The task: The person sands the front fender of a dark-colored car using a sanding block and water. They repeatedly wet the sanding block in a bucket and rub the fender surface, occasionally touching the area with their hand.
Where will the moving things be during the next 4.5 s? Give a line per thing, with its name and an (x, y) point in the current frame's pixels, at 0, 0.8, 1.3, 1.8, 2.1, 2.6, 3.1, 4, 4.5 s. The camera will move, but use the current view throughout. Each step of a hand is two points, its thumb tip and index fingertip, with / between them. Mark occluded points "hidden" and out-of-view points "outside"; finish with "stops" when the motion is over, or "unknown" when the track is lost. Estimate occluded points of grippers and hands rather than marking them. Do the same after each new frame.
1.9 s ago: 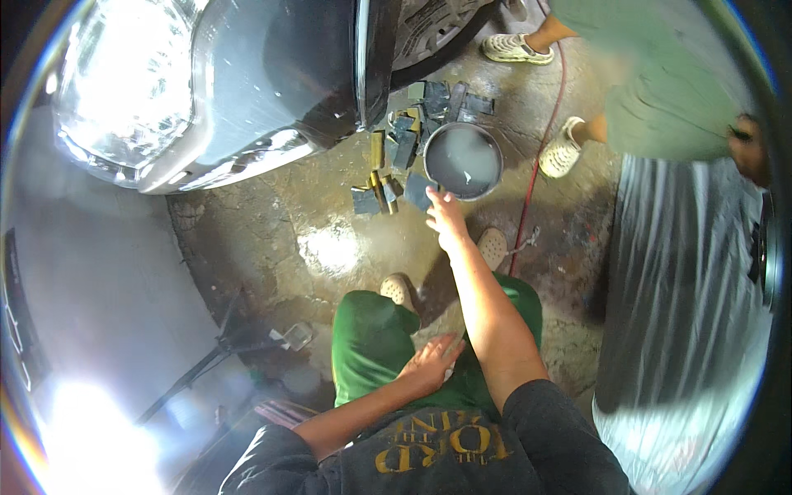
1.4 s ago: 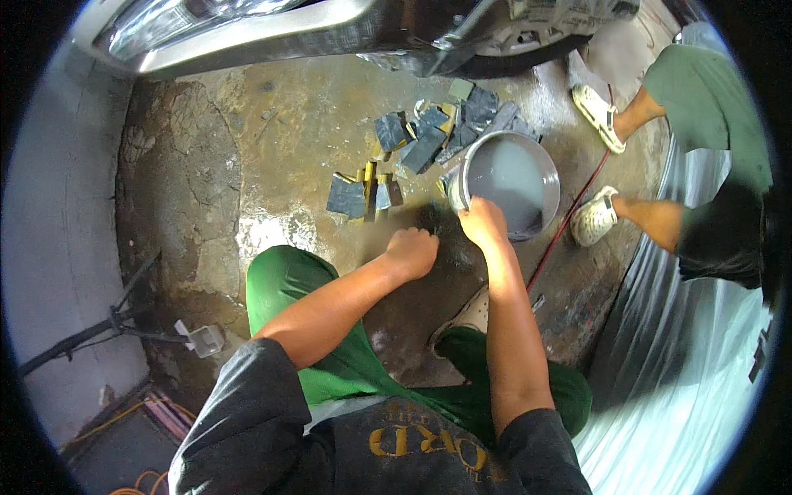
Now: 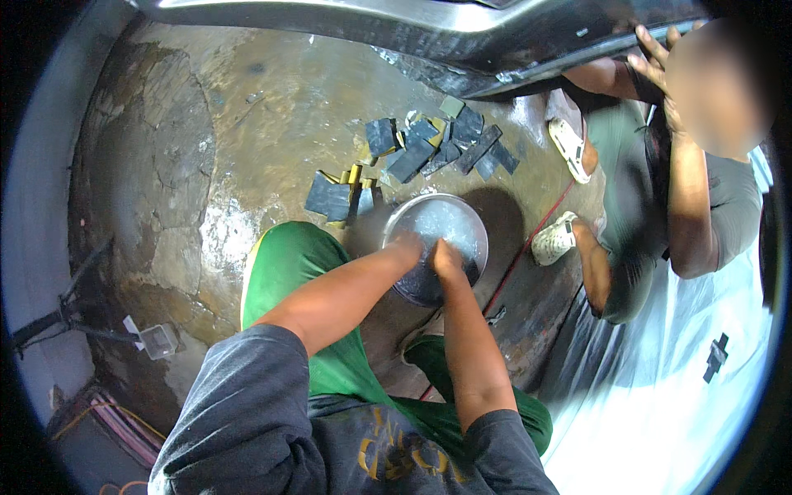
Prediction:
gray sandpaper sheet with yellow back: hidden hidden hidden (466, 164) (445, 156) (427, 159) (422, 139) (403, 141) (425, 161)
left hand: (415, 253)/(417, 249) (409, 210)/(410, 198) (406, 211)/(406, 199) (422, 186)/(414, 176) (406, 151)/(425, 163) (396, 149)/(400, 152) (392, 123)/(401, 125) (403, 144)/(414, 137) (416, 156)/(418, 156)
right hand: (437, 245)/(439, 241) (433, 134)/(430, 123) (425, 121)/(425, 116) (489, 157)/(491, 149) (473, 156)/(474, 151) (459, 170)/(458, 162) (454, 216)/(461, 207) (453, 224)/(455, 217) (423, 168)/(438, 156)

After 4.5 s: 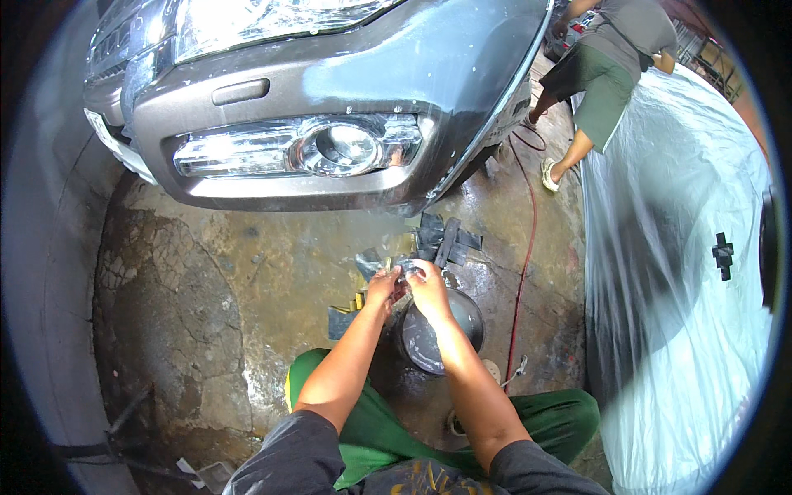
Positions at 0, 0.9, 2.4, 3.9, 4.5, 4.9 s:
gray sandpaper sheet with yellow back: (406, 270) (471, 293) (513, 3) (404, 264) (413, 301) (427, 283)
left hand: (399, 269)/(400, 268) (393, 239)/(392, 231) (422, 83)/(466, 23) (401, 269)/(392, 258) (366, 287)/(368, 277) (369, 274)/(379, 258)
right hand: (406, 275)/(414, 263) (470, 297)/(473, 285) outside (410, 272)/(413, 263) (409, 306)/(406, 294) (425, 287)/(433, 285)

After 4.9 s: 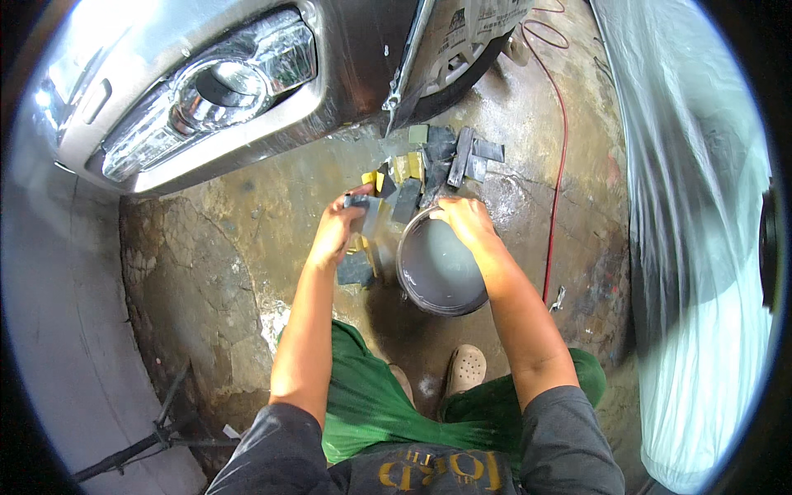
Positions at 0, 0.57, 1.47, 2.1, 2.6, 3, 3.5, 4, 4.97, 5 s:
gray sandpaper sheet with yellow back: (432, 214) (451, 179) (472, 70) outside outside outside outside outside hidden hidden
small black and yellow sanding block: (361, 210) (451, 227) (397, 205) (381, 222) stops
left hand: (361, 213)/(371, 191) (441, 234)/(459, 204) (401, 215)/(388, 200) (383, 232)/(366, 221) (384, 237)/(371, 227) stops
right hand: (435, 217)/(445, 213) (447, 169)/(438, 155) (472, 280)/(471, 276) outside outside outside outside outside unknown

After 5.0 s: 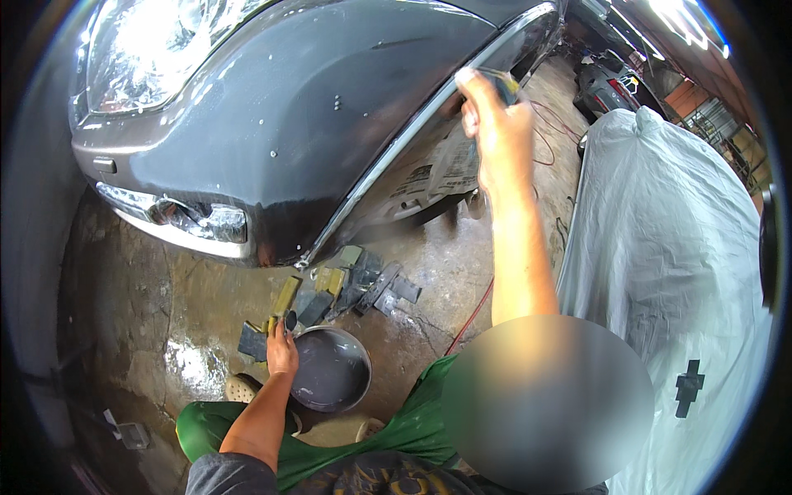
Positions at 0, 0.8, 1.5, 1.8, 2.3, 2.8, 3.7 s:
gray sandpaper sheet with yellow back: (497, 87) (537, 43) (564, 26) (528, 28) (529, 40) (483, 116) (397, 183)
right hand: (458, 77)/(462, 94) (512, 26)/(513, 42) (542, 11)/(543, 25) (517, 11)/(515, 22) (502, 21)/(499, 34) (470, 102)/(469, 106) (385, 146)/(407, 151)

